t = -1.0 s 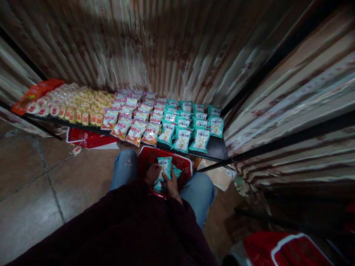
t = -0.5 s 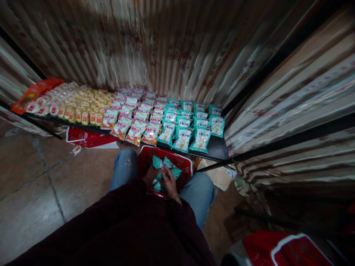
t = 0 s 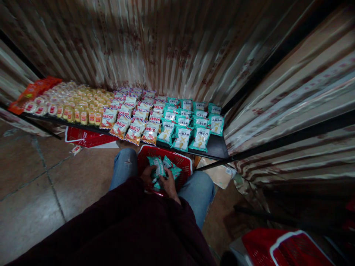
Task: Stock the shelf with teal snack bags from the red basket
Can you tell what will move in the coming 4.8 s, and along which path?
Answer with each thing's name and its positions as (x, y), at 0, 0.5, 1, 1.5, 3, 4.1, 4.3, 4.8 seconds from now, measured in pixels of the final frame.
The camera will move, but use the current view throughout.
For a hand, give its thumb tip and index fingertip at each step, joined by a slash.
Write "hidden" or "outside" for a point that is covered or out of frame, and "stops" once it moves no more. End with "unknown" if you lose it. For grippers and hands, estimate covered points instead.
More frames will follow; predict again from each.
teal snack bag: (159, 171) (157, 172) (161, 169) (162, 167) (170, 167) (194, 159) (200, 157) (211, 155)
right hand: (160, 176)/(163, 168) (159, 179)/(161, 167) (159, 175)/(163, 166) (165, 171)/(166, 166) (174, 169)/(172, 167) (199, 164)/(199, 158) (204, 162)/(204, 157) (217, 158)/(213, 156)

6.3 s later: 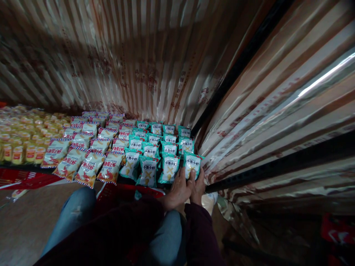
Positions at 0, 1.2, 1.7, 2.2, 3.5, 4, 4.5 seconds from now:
teal snack bag: (192, 166) (189, 154) (189, 152) (187, 150) (188, 152) stops
left hand: (190, 182)/(185, 168) (193, 168)/(195, 159) (193, 165)/(184, 154) (190, 160)/(183, 154) (189, 168)/(180, 155) stops
right hand: (194, 171)/(199, 167) (190, 159)/(196, 154) (189, 151)/(195, 147) (190, 143)/(194, 141) (208, 144)/(206, 143) (202, 158)/(200, 155) (199, 159)/(198, 156)

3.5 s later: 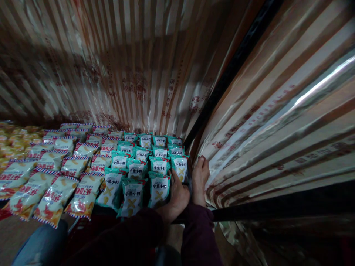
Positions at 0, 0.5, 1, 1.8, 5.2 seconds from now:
left hand: (182, 188)/(172, 170) (183, 193)/(174, 172) (181, 190)/(175, 171) (179, 207)/(184, 198) (95, 253)/(98, 240)
right hand: (202, 159)/(199, 156) (196, 176)/(194, 170) (193, 177)/(192, 172) (193, 201)/(189, 192) (94, 264)/(109, 241)

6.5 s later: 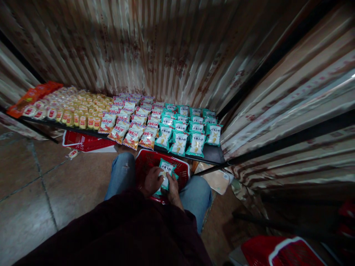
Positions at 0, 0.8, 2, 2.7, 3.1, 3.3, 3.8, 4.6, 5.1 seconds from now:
teal snack bag: (166, 174) (162, 171) (161, 171) (158, 171) (163, 171) (165, 171) (173, 170) (197, 163) (214, 156)
left hand: (161, 177)/(164, 172) (165, 177)/(163, 173) (158, 173)/(157, 173) (160, 174)/(156, 173) (163, 175)/(159, 173) (166, 179)/(162, 172) (172, 178)/(169, 170) (193, 171)/(190, 160) (206, 165)/(202, 153)
right hand: (168, 173)/(168, 171) (167, 174)/(166, 170) (158, 178)/(160, 173) (161, 176)/(161, 172) (165, 175)/(164, 173) (167, 175)/(166, 174) (177, 175)/(174, 175) (202, 170)/(195, 169) (219, 163)/(212, 162)

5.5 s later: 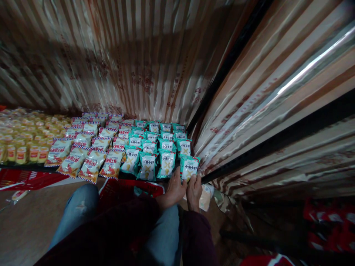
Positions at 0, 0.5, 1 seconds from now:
teal snack bag: (189, 168) (189, 162) (188, 160)
left hand: (184, 181)/(181, 167) (191, 172)/(184, 159) (191, 167)/(182, 156)
right hand: (195, 176)/(191, 174) (194, 169)/(193, 166) (191, 164)/(195, 160)

